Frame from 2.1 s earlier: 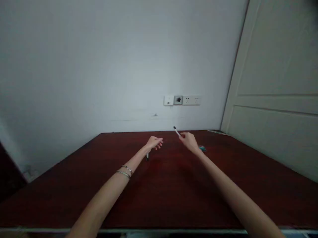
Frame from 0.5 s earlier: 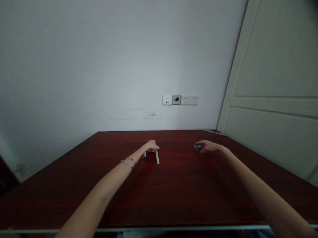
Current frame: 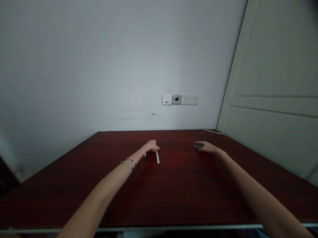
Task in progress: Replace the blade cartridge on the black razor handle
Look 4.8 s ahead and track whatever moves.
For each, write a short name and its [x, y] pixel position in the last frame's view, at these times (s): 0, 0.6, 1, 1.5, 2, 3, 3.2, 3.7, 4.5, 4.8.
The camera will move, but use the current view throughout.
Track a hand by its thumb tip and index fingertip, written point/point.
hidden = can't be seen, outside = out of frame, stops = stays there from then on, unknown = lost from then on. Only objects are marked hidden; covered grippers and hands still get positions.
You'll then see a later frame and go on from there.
black and silver razor handle: [145, 155] [145, 155] [145, 155] [145, 155] [145, 155] [145, 152] [145, 152] [146, 144] [153, 142] [156, 143]
teal replacement cartridge pack: [198, 147] [180, 145] [168, 149] [167, 149] [167, 149] [167, 149] [167, 149] [167, 149] hidden hidden
dark razor blade cartridge: hidden [147, 145] [147, 145] [147, 145] [147, 145] [147, 145] [147, 145] [147, 135] [154, 133] [156, 132]
left hand: [157, 150]/[155, 151] [145, 141]/[144, 146] [143, 145]/[142, 149] [141, 144]/[141, 147] [138, 146]/[136, 143] [147, 149]/[143, 150] [147, 150]/[144, 151] [148, 140]/[147, 144] [156, 138]/[156, 143] [157, 139]/[157, 141]
right hand: [200, 150]/[194, 143] [181, 148]/[177, 140] [170, 152]/[164, 142] [172, 146]/[170, 139] [181, 146]/[180, 143] [181, 146]/[180, 143] unknown

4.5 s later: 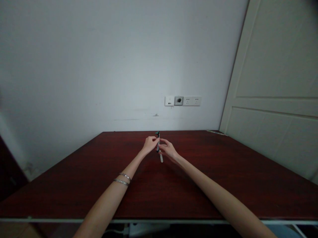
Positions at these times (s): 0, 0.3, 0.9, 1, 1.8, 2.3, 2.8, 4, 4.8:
black and silver razor handle: [158, 142] [160, 142] [160, 142] [160, 142] [163, 144] [161, 151] [163, 152] [164, 151] [166, 149]
dark razor blade cartridge: [157, 134] [159, 133] [158, 135] [159, 134] [161, 133] [157, 139] [158, 141] [157, 141] [155, 140]
left hand: [159, 138]/[159, 143] [160, 139]/[161, 142] [160, 139]/[160, 142] [160, 139]/[160, 141] [155, 135]/[156, 140] [150, 136]/[159, 138] [151, 137]/[160, 139] [156, 139]/[159, 140] [153, 141]/[154, 141]
right hand: [158, 145]/[159, 140] [158, 144]/[160, 140] [159, 148]/[160, 139] [159, 146]/[160, 139] [160, 143]/[161, 141] [160, 141]/[159, 146] [160, 141]/[160, 146] [159, 140]/[160, 146] [162, 138]/[161, 143]

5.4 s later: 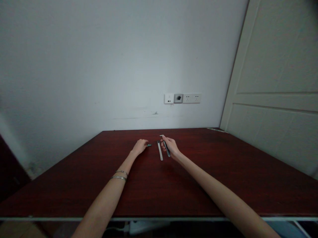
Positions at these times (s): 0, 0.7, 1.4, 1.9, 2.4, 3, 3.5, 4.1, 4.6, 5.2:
white toothbrush: [160, 151] [160, 151] [160, 151] [160, 151] [166, 144] [174, 133] [172, 135] stops
black and silver razor handle: [166, 147] [166, 141] [160, 138] [155, 134] [153, 132] [154, 139] [156, 141] stops
left hand: [148, 147]/[150, 143] [154, 141]/[155, 141] [164, 141]/[164, 139] [160, 135]/[159, 136] [159, 134]/[158, 135] [158, 142]/[158, 140] [158, 144]/[158, 143] stops
right hand: [163, 135]/[162, 141] [164, 134]/[162, 135] [168, 134]/[165, 133] [160, 147]/[160, 145] unknown

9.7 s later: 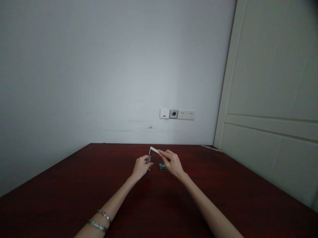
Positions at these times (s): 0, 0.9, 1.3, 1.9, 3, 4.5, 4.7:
white toothbrush: [163, 155] [163, 156] [164, 153] [169, 153] [159, 171] [160, 168] [158, 168]
right hand: [162, 155]/[158, 150] [162, 155]/[159, 150] [163, 154]/[159, 150] [167, 152]/[163, 149] [158, 160]/[157, 166] [157, 161]/[157, 167] [158, 162]/[155, 166]

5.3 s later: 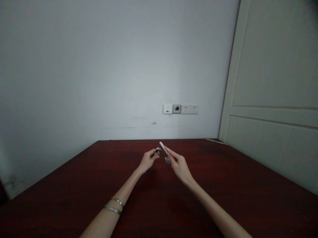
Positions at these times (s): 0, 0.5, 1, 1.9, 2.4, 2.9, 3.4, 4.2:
white toothbrush: [168, 155] [166, 163] [167, 160] [174, 148] [174, 149] [174, 148] [167, 158] [164, 160]
right hand: [166, 156]/[163, 148] [165, 159]/[160, 153] [164, 157]/[159, 152] [170, 148]/[166, 143] [170, 148]/[166, 144] [172, 146]/[169, 143] [164, 149]/[163, 156] [163, 151]/[162, 157]

